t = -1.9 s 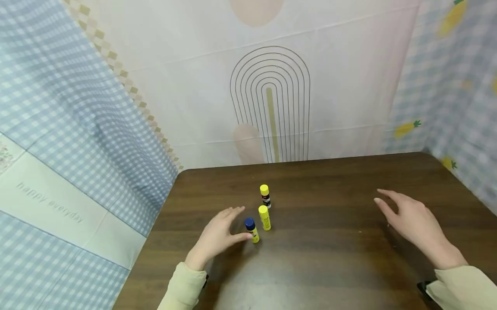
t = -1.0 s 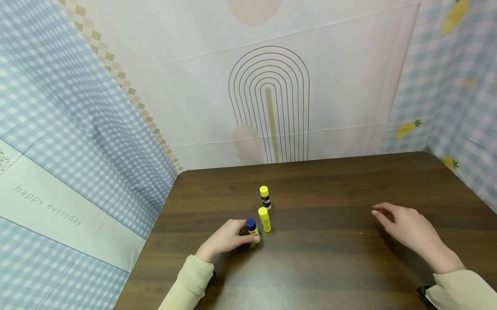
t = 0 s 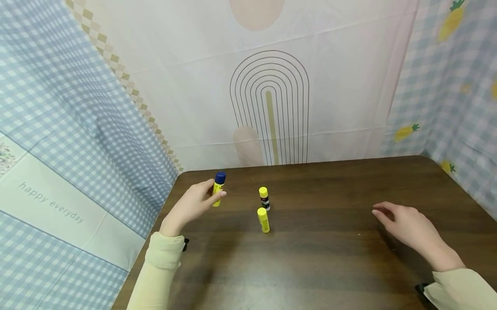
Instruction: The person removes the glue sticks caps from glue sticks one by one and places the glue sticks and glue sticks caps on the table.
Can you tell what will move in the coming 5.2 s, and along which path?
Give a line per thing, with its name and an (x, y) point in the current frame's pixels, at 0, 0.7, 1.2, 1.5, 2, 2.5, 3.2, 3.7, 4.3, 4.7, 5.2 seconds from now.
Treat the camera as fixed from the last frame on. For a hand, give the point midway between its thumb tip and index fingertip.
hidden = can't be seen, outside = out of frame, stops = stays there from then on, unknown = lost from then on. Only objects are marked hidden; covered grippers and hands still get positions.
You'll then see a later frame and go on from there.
yellow glue stick with dark lettering: (217, 193) (231, 188) (277, 202) (290, 206) (295, 211) (299, 210) (294, 213) stops
dark blue glue stick cap: (221, 177) (244, 181) (293, 200) (306, 203) (310, 210) (314, 209) (312, 214) stops
left hand: (225, 195) (239, 194) (279, 207) (290, 210) (295, 214) (298, 213) (294, 220) stops
right hand: (374, 210) (370, 208) (326, 202) (305, 205) (306, 214) (311, 212) (309, 218) (311, 217) (313, 215) (310, 213) (314, 215)

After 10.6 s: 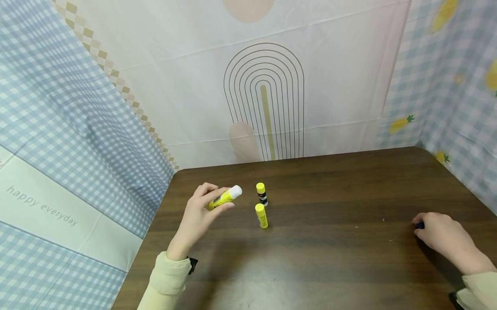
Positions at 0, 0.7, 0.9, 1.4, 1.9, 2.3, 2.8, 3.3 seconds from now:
yellow glue stick with dark lettering: (224, 198) (218, 206) (217, 209) (217, 216) (216, 219) stops
left hand: (234, 200) (224, 207) (224, 211) (223, 217) (222, 221) (222, 221) (223, 205) (247, 212)

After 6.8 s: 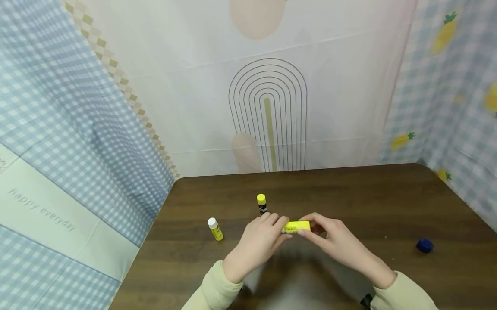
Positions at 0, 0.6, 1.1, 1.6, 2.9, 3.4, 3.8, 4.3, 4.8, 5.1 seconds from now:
yellow glue stick with pale label: (291, 227) (291, 237) (294, 238) (293, 216) (299, 225) (297, 226) (287, 226) (294, 226) (286, 226) (289, 233)
yellow glue stick cap: (304, 226) (308, 234) (308, 240) (299, 217) (310, 228) (304, 227) (296, 226) (304, 227) (295, 225) (301, 234)
left hand: (291, 231) (291, 245) (291, 244) (287, 216) (297, 224) (293, 226) (291, 232) (287, 219) (288, 231) (287, 234)
right hand: (301, 228) (304, 237) (305, 243) (304, 221) (307, 234) (306, 230) (304, 224) (300, 234) (302, 221) (300, 234)

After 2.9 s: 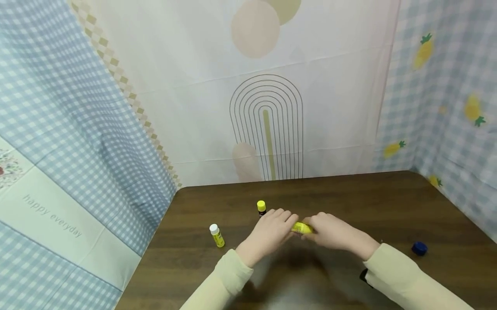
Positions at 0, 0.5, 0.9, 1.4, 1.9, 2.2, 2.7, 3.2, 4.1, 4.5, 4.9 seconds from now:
yellow glue stick with pale label: (297, 227) (295, 229) (286, 230) (293, 228) (285, 229) (288, 235) (291, 232) (285, 236) (286, 234) (282, 232) (283, 230)
yellow glue stick cap: (308, 230) (302, 230) (294, 229) (302, 230) (294, 228) (299, 236) (303, 234) (300, 236) (299, 235) (297, 233) (297, 231)
left hand: (296, 227) (291, 229) (290, 236) (286, 222) (287, 234) (286, 236) (288, 232) (286, 240) (283, 236) (282, 238) (279, 230)
right hand: (305, 236) (304, 232) (302, 227) (299, 236) (300, 223) (298, 236) (298, 237) (298, 235) (295, 239) (298, 234) (293, 235)

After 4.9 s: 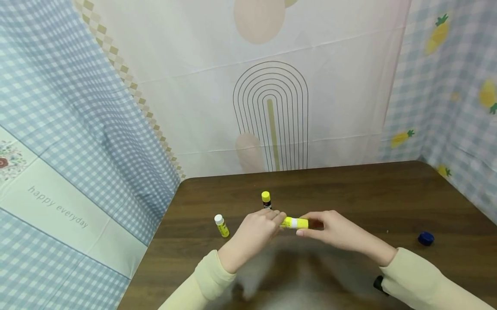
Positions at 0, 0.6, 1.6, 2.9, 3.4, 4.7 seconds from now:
yellow glue stick with pale label: (288, 222) (289, 221) (285, 220) (247, 218) (245, 219) (241, 214)
yellow glue stick cap: (303, 224) (304, 223) (311, 219) (405, 214) (401, 236) (401, 237)
left hand: (284, 223) (286, 221) (282, 222) (252, 222) (251, 222) (247, 216)
right hand: (299, 227) (301, 227) (308, 221) (401, 216) (399, 235) (399, 238)

